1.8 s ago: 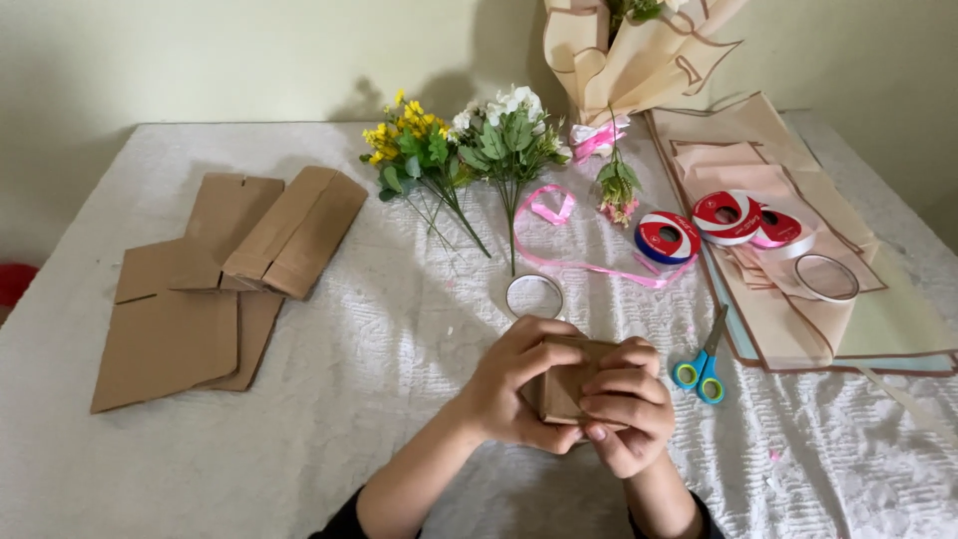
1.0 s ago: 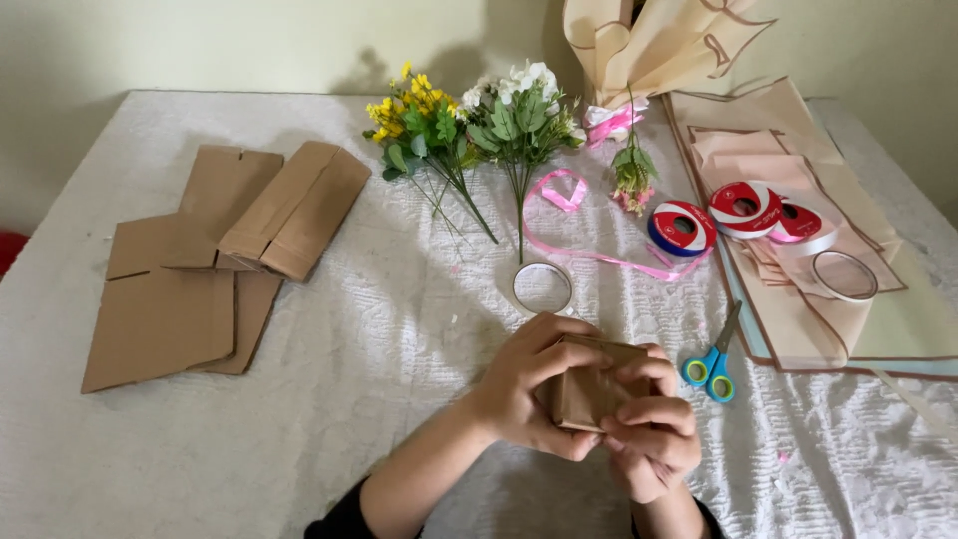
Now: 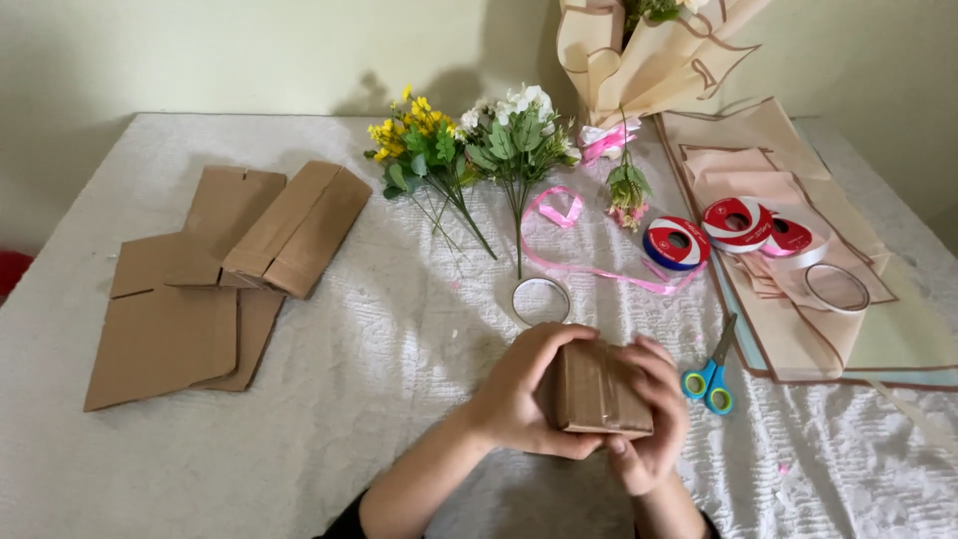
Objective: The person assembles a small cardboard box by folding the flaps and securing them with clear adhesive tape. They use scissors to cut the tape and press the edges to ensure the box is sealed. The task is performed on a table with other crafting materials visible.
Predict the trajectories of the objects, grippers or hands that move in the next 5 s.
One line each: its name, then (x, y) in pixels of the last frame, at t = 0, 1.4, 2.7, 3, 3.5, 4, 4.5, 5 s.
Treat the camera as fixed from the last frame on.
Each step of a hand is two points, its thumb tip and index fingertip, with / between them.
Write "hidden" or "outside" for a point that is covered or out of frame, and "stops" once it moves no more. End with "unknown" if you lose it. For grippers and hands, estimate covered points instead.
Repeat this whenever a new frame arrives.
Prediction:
small brown cardboard box: (599, 389) (575, 414) (563, 319) (572, 357) (565, 380) (560, 373) (567, 377) (557, 351)
left hand: (596, 440)/(592, 338) (543, 317)/(522, 312) (571, 323)/(552, 276) (562, 366)/(550, 306) (567, 411)/(563, 318) (528, 323)/(528, 305) (562, 330)/(570, 308) (534, 303)/(546, 301)
right hand: (617, 443)/(635, 381) (582, 431)/(576, 347) (598, 307)/(576, 285) (606, 338)/(593, 317) (596, 371)/(589, 347) (605, 390)/(602, 345) (580, 334)/(578, 324) (577, 317)/(578, 319)

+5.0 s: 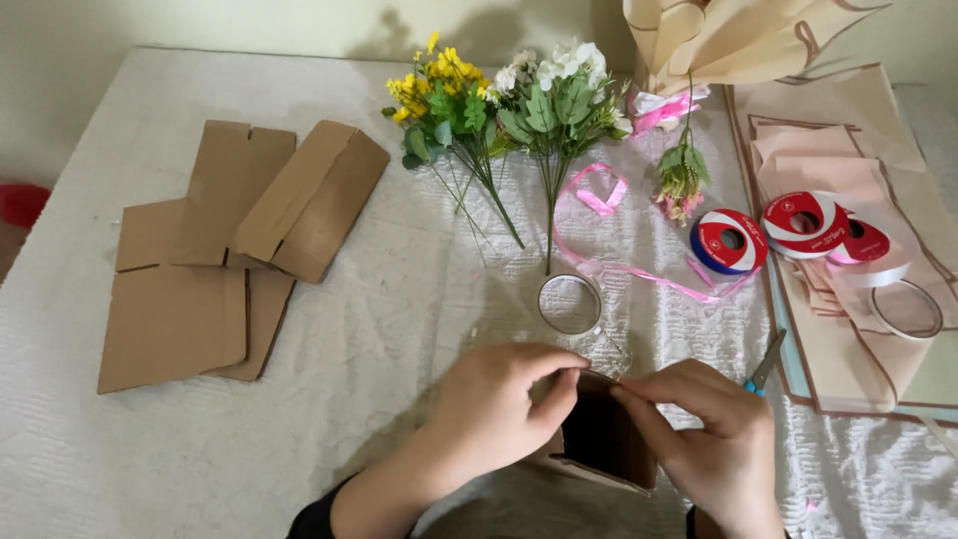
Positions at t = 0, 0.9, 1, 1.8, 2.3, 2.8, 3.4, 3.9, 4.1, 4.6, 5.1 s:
left hand: (573, 375)/(586, 369) (603, 377)/(594, 379) (597, 370)/(591, 380) (570, 432)/(539, 396) (588, 454)/(559, 384) (581, 463)/(581, 392) (575, 421)/(573, 377) (576, 417)/(572, 374) (575, 418)/(572, 376) (577, 423)/(576, 379) (573, 425)/(579, 391)
right hand: (621, 392)/(623, 396) (647, 382)/(639, 374) (639, 380)/(633, 372) (650, 463)/(615, 380) (609, 454)/(600, 391) (596, 446)/(609, 395) (612, 411)/(603, 385) (613, 408)/(609, 395) (613, 407)/(607, 393) (613, 412)/(610, 400) (608, 414)/(606, 409)

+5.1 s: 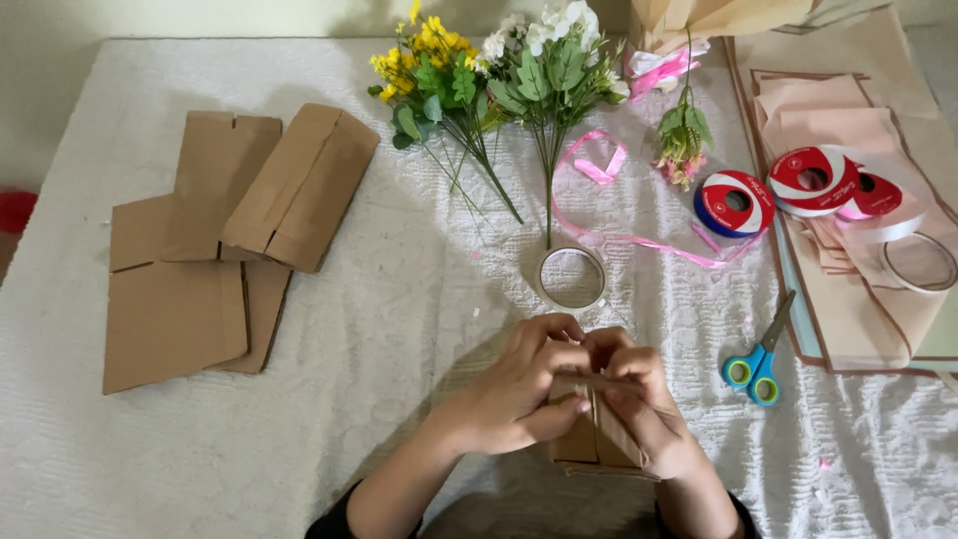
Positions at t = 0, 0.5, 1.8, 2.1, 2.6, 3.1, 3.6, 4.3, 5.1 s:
small brown cardboard box: (594, 424) (596, 433) (580, 422) (581, 426) (579, 432) (614, 410) (630, 397) (630, 405) (631, 396)
left hand: (579, 402)/(584, 368) (559, 483)/(586, 402) (557, 413)/(553, 348) (557, 416)/(560, 350) (569, 418)/(547, 348) (604, 412)/(603, 352) (644, 411)/(629, 333) (642, 406)/(641, 328) (644, 417)/(625, 356)
right hand: (615, 389)/(611, 384) (652, 435)/(611, 409) (607, 458)/(618, 408) (607, 457)/(607, 398) (602, 451)/(591, 408) (631, 434)/(658, 387) (648, 393)/(634, 342) (669, 418)/(656, 360) (660, 405)/(652, 356)

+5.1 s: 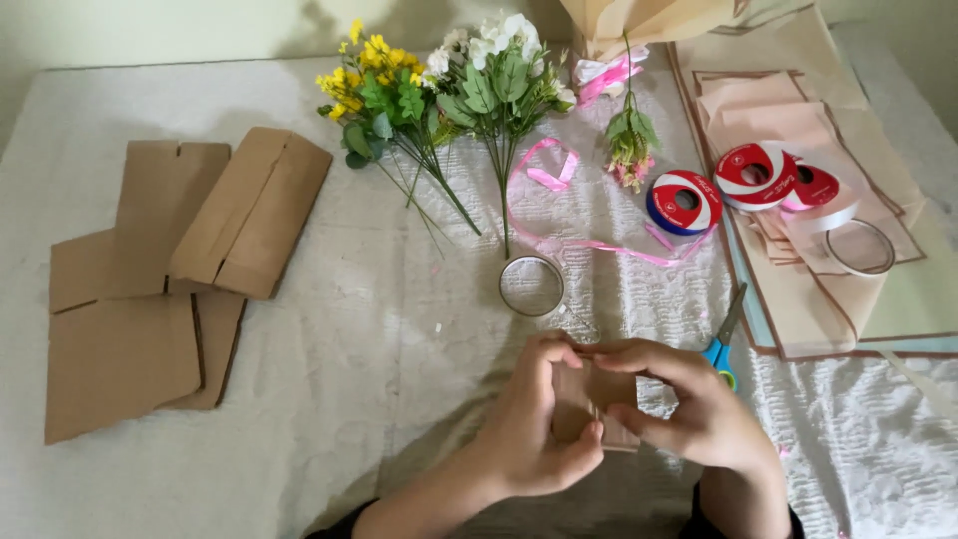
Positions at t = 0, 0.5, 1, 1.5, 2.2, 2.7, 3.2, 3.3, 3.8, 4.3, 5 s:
small brown cardboard box: (594, 401) (603, 413) (604, 404) (582, 379) (587, 392) stops
clear adhesive tape roll: (530, 284) (530, 284) (530, 284) (530, 284) (538, 277) (558, 295) (557, 267) (555, 264) (553, 279) (545, 266) (548, 271)
left hand: (596, 425)/(574, 366) (596, 431)/(566, 382) (600, 439)/(574, 374) (562, 429)/(541, 330) (546, 317)/(518, 241) (524, 288)/(551, 258) (557, 317)/(548, 223) (570, 323)/(551, 228) (559, 292)/(577, 269) (560, 298)/(537, 224) (564, 313)/(536, 220)
right hand: (615, 410)/(604, 363) (625, 401)/(599, 371) (641, 395)/(611, 362) (680, 365)/(631, 320) (580, 268)/(570, 256) (589, 303)/(563, 306) (581, 294)/(565, 297) (575, 298)/(562, 302) (576, 295)/(563, 298) (567, 297)/(553, 306) (578, 299)/(566, 304)

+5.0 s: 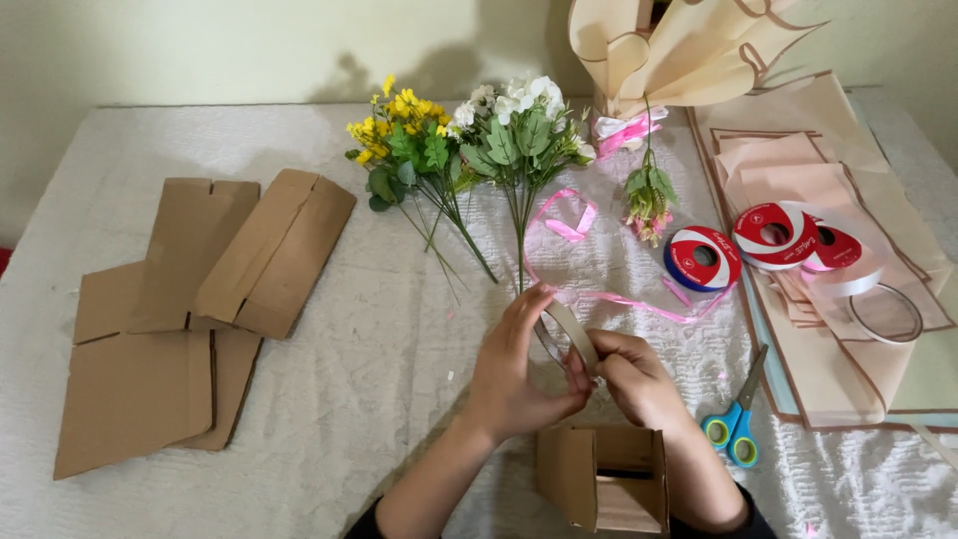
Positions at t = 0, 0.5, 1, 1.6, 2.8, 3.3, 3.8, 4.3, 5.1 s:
small brown cardboard box: (602, 476) (602, 476) (602, 476) (602, 476) (602, 476) (602, 476) (591, 515) (614, 492) (634, 447)
clear adhesive tape roll: (564, 337) (564, 335) (549, 359) (559, 363) (556, 392) (526, 398) (519, 399) (504, 400) (528, 388)
left hand: (580, 384)/(555, 290) (579, 383)/(554, 290) (558, 413)/(562, 308) (578, 401)/(562, 312) (559, 439)/(585, 365) (564, 391)/(572, 369) (554, 388)/(561, 367) (532, 369)/(535, 337) (608, 471)/(639, 440)
right hand: (595, 367)/(582, 372) (583, 369)/(562, 373) (581, 377)/(572, 347) (604, 373)/(603, 359) (637, 321)/(634, 326) (601, 347)/(602, 347) outside/(578, 476) outside/(615, 423) (694, 420)/(664, 392)

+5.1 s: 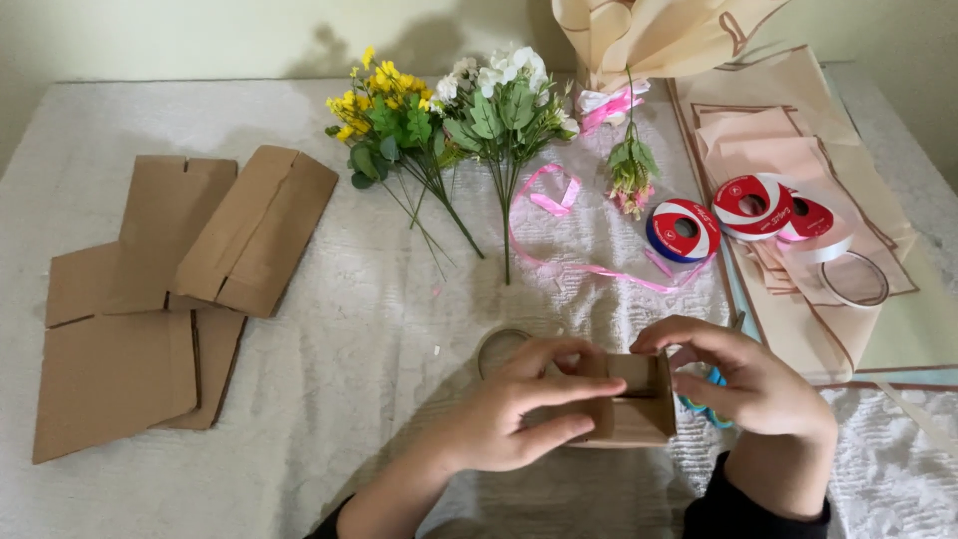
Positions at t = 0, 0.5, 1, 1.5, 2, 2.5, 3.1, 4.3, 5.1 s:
clear adhesive tape roll: (507, 356) (507, 356) (507, 356) (507, 356) (507, 356) (507, 356) (507, 356) (510, 364) (535, 352)
left hand: (589, 421)/(617, 389) (617, 426)/(619, 377) (612, 423)/(620, 379) (620, 414)/(621, 379) (615, 413)/(615, 380) (604, 409)/(583, 377) (609, 424)/(599, 387) (531, 403)/(530, 329) (487, 384)/(569, 317)
right hand: (669, 375)/(641, 350) (651, 404)/(632, 361) (660, 424)/(640, 375) (660, 435)/(642, 380) (646, 421)/(610, 359) (635, 430)/(602, 379) (635, 421)/(606, 381) (676, 391)/(613, 350) (604, 339)/(587, 308)

